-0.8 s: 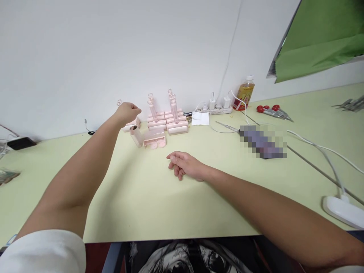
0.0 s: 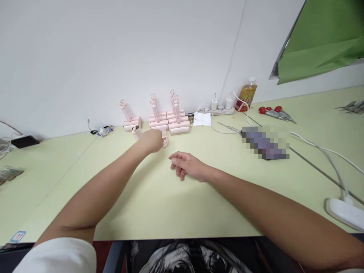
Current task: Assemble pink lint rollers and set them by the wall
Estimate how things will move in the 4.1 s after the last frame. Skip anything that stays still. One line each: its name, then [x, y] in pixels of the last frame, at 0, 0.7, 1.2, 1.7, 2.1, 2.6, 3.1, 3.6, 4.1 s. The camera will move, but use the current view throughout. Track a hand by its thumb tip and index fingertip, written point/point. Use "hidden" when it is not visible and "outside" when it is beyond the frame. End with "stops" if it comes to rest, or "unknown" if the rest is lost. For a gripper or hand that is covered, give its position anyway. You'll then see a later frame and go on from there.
white adhesive roll: [136, 132] [136, 132] [131, 128] [98, 107] [193, 148] [183, 150] [181, 151] [174, 157] [173, 163]
round pink end cap: [165, 148] [167, 151] [167, 157] [167, 157] [169, 160] [172, 164] [175, 169] [157, 156] [165, 160]
left hand: [162, 140]/[160, 140] [169, 157]/[166, 154] [126, 129]/[133, 125] [94, 110]/[96, 112] [185, 156]/[183, 158] [172, 161]/[172, 160] [178, 168]/[174, 172] [167, 157]/[152, 164] [173, 167]/[159, 165]
right hand: [171, 160]/[170, 160] [171, 163]/[169, 161] [171, 163]/[169, 161] [171, 162]/[169, 160] [181, 153]/[180, 144] [176, 159]/[180, 155] [176, 160]/[180, 156] [175, 166]/[177, 160] [180, 170]/[177, 164]

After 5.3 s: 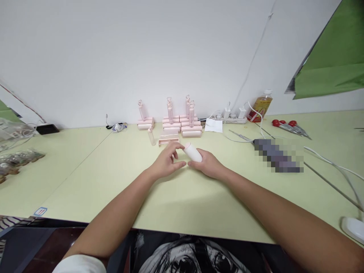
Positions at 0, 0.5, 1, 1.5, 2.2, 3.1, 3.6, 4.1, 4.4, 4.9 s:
white adhesive roll: [193, 153] [194, 153] [193, 149] [197, 154] [189, 159] [185, 164] [186, 164] [186, 164] [186, 164] [187, 159]
round pink end cap: hidden [171, 156] [169, 153] [167, 151] [169, 148] [176, 160] hidden hidden hidden [178, 154]
left hand: [184, 162]/[183, 148] [173, 157]/[169, 154] [170, 154]/[167, 157] [171, 155]/[164, 154] [173, 148]/[168, 152] [180, 152]/[181, 157] [182, 153]/[184, 160] [182, 152]/[185, 161] [181, 152]/[185, 160] [164, 142]/[166, 139]
right hand: [189, 163]/[190, 157] [190, 158]/[193, 156] [192, 156]/[197, 148] [195, 152]/[204, 140] [189, 168]/[189, 163] [186, 173]/[179, 164] [186, 172]/[180, 164] [185, 173]/[180, 164] [185, 173]/[180, 164] [185, 167]/[184, 159]

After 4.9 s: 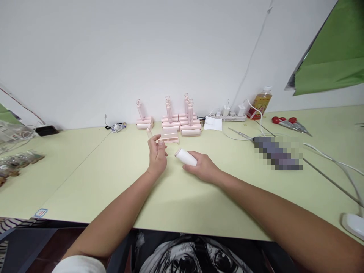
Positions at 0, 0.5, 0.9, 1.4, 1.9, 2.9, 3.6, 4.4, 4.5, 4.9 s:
white adhesive roll: [187, 158] [191, 153] [191, 154] [190, 152] [191, 153] [193, 153] [195, 156] [186, 160] [186, 160] [189, 162]
pink roller frame: [169, 140] [169, 140] [168, 141] [179, 142] [178, 152] [174, 163] [173, 158] [178, 163] [179, 163] [184, 169]
round pink end cap: [177, 152] [185, 147] [185, 147] [185, 145] [187, 145] [191, 141] [195, 143] hidden hidden hidden
left hand: [163, 141]/[165, 138] [175, 150]/[177, 149] [168, 152]/[164, 143] [176, 154]/[176, 146] [175, 154]/[174, 152] [180, 157]/[171, 158] [178, 153]/[173, 140] [177, 145]/[177, 145] [178, 145]/[178, 146] [183, 151]/[185, 155]
right hand: [185, 166]/[183, 158] [186, 159]/[188, 155] [185, 159]/[188, 156] [186, 157]/[187, 154] [187, 155]/[187, 152] [190, 152]/[194, 141] [192, 148]/[195, 147] [181, 163]/[188, 146] [182, 165]/[188, 145] [186, 168]/[186, 146]

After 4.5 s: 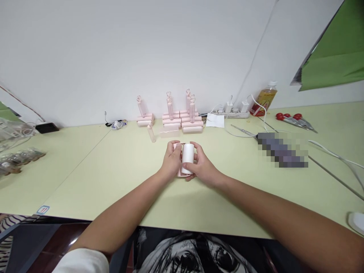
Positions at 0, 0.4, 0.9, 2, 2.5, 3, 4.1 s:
white adhesive roll: [188, 158] [191, 160] [190, 164] [189, 166] [189, 163] [188, 163] [192, 156]
pink roller frame: [180, 161] [185, 167] [186, 170] [185, 172] [185, 168] [184, 168] [188, 162]
translucent pink roller handle: [151, 133] [151, 133] [151, 133] [151, 133] [151, 133] [151, 133] [157, 138]
left hand: [180, 143]/[180, 143] [184, 148]/[186, 153] [183, 152]/[180, 162] [183, 150]/[180, 159] [174, 138]/[175, 144] [173, 138]/[174, 132] [152, 123]/[155, 128]
right hand: [183, 163]/[189, 143] [188, 166]/[188, 143] [185, 168]/[182, 150] [185, 172]/[179, 150] [185, 168]/[182, 148] [185, 168]/[182, 148] [188, 161]/[189, 142]

